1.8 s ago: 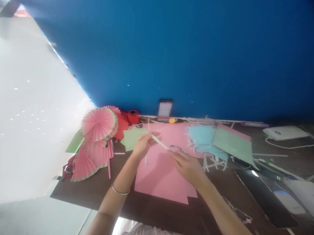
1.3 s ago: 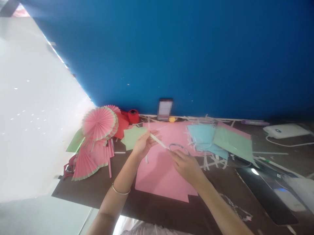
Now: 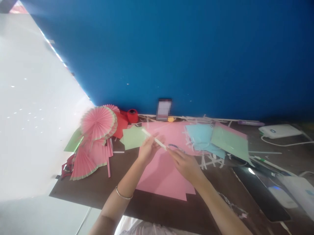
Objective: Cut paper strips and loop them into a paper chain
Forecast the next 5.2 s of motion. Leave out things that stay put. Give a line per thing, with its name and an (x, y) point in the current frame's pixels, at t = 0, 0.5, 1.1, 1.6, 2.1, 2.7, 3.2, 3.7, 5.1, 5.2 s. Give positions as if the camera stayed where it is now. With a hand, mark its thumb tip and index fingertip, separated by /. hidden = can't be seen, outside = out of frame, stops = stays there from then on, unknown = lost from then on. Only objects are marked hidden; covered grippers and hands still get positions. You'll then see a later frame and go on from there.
thin tape roll: (176, 149) (177, 148) (174, 153) (172, 156) (179, 156) (178, 157) (178, 158) (178, 160) (177, 161) (176, 162)
light green paper strip: (154, 138) (154, 138) (156, 140) (153, 141) (161, 141) (167, 153) (167, 154) (165, 155) (149, 169) (149, 169)
left hand: (154, 134)/(159, 133) (152, 134)/(156, 130) (153, 135)/(157, 133) (145, 132)/(147, 129) (139, 131)/(138, 125) (164, 153)/(167, 155) (166, 155)/(170, 159) (167, 157)/(171, 160) (146, 141)/(145, 155) (148, 141)/(145, 156)
right hand: (175, 156)/(164, 148) (179, 156)/(165, 147) (169, 150)/(168, 151) (167, 153)/(167, 156) (172, 153)/(171, 156) (173, 154)/(170, 152) (174, 155)/(171, 156) (174, 156)/(170, 158) (188, 154)/(184, 156) (187, 154)/(185, 160)

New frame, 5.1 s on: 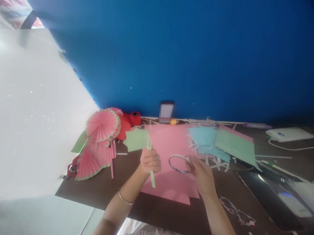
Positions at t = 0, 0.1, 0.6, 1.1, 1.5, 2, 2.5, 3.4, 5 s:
thin tape roll: (180, 164) (179, 164) (182, 165) (212, 146) (212, 149) stops
light green paper strip: (152, 171) (152, 171) (152, 169) (138, 153) (138, 157) (135, 152) (151, 157) (165, 148) (174, 141)
small green paper sheet: (137, 140) (137, 140) (137, 140) (137, 140) (137, 140) (132, 135) (135, 136) stops
left hand: (149, 143)/(148, 157) (151, 143)/(148, 158) (152, 144)/(147, 159) (136, 137)/(135, 138) (143, 139)/(142, 142) (141, 135)/(141, 137) (157, 140)/(158, 143) (156, 140)/(158, 143) (167, 153)/(168, 151)
right hand: (191, 157)/(187, 159) (190, 157)/(188, 163) (186, 159)/(188, 167) (204, 148)/(205, 146) (172, 157)/(168, 149) (166, 171)/(165, 161) (166, 145)/(164, 138) (169, 153)/(169, 152) (174, 151)/(170, 149)

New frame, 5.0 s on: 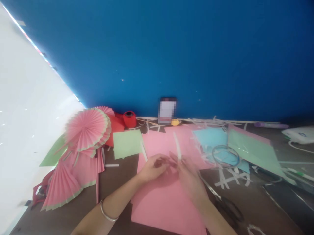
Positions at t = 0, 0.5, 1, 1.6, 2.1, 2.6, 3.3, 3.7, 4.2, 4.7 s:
light green paper strip: (178, 147) (179, 153) (164, 152) (163, 153) (162, 152) (179, 165) (173, 163) (177, 166) (196, 189) (184, 188)
white tape backing strip: hidden hidden hidden hidden hidden (197, 153) (232, 163) (235, 163) stops
left hand: (170, 164)/(171, 160) (170, 167)/(175, 171) (168, 166)/(171, 168) (167, 167)/(171, 170) (166, 168)/(171, 170) (165, 173)/(172, 175) (167, 172)/(171, 175) (162, 168)/(169, 174) (152, 149)/(145, 146) (156, 147)/(155, 143)
right hand: (178, 161)/(173, 158) (174, 162)/(174, 163) (175, 169)/(168, 164) (173, 169)/(168, 165) (175, 167)/(171, 165) (203, 153)/(200, 152) (228, 159)/(232, 141) (181, 171)/(175, 168) (179, 162)/(179, 164) (175, 170)/(176, 173)

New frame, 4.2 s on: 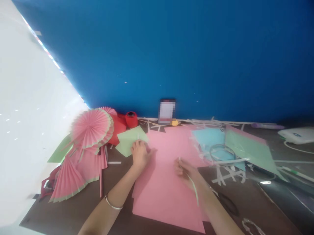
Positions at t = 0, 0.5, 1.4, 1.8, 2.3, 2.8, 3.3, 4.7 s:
light green paper strip: (193, 183) (182, 182) (169, 152) (160, 146) stops
left hand: (152, 147)/(146, 144) (156, 145)/(155, 141) (158, 145)/(162, 146) (157, 145)/(162, 146) (157, 146)/(162, 146) (157, 144)/(161, 147) (155, 144)/(158, 149) (154, 142)/(156, 147)
right hand: (177, 159)/(178, 161) (173, 166)/(175, 169) (158, 144)/(161, 150) (159, 144)/(161, 149) (159, 143)/(160, 148) (159, 143)/(161, 149) (161, 144)/(162, 145) (164, 144)/(167, 152)

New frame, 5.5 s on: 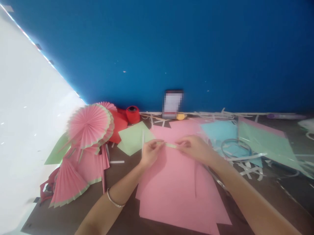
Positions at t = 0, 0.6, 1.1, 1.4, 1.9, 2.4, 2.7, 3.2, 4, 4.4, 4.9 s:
light green paper strip: (172, 146) (173, 146) (172, 145) (172, 145) (173, 145) (174, 146) (171, 146) (176, 146) (162, 137) stops
light green paper strip: (143, 142) (143, 142) (143, 142) (143, 142) (143, 142) (143, 142) (143, 142) (143, 142) (144, 151) (147, 146) (198, 161)
left hand: (165, 143)/(164, 143) (164, 142)/(164, 142) (163, 142)/(163, 143) (164, 142)/(163, 142) (162, 141)/(162, 141) (164, 143)/(164, 143) (165, 144)/(167, 144) (162, 140)/(164, 140) (143, 137)/(142, 134) (148, 142)/(150, 141) (178, 162)/(176, 161)
right hand: (177, 146)/(175, 146) (180, 146)/(179, 150) (181, 145)/(183, 152) (180, 145)/(181, 150) (187, 146)/(189, 152) (181, 140)/(180, 137) (167, 144)/(175, 152) (193, 148)/(195, 153) (187, 164)/(179, 155) (186, 162)/(178, 154) (201, 153)/(203, 155)

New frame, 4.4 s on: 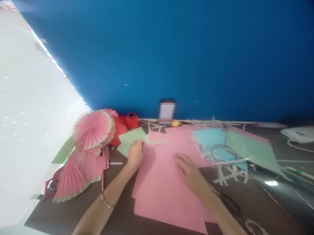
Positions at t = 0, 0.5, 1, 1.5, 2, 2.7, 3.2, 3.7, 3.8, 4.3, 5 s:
light green paper strip: (142, 147) (182, 159) (179, 156) (177, 154) (174, 152) (173, 150) (174, 150) (173, 151) (174, 151) (175, 152) (176, 153)
left hand: (144, 145)/(146, 145) (170, 163)/(168, 163) (167, 161)/(168, 159) (170, 165)/(171, 163) (169, 166)/(172, 164) (168, 167)/(171, 162) (169, 167)/(170, 161) (169, 166)/(169, 160) (169, 166)/(168, 159) (169, 169)/(169, 160) (168, 170)/(169, 161)
right hand: (177, 163)/(171, 157) (190, 155)/(192, 157) (186, 161)/(188, 154) (173, 167)/(168, 165) (172, 167)/(169, 166) (173, 166)/(169, 165) (173, 166)/(169, 164) (173, 165)/(169, 164) (174, 166)/(169, 165) (174, 169)/(168, 166) (176, 169)/(168, 166)

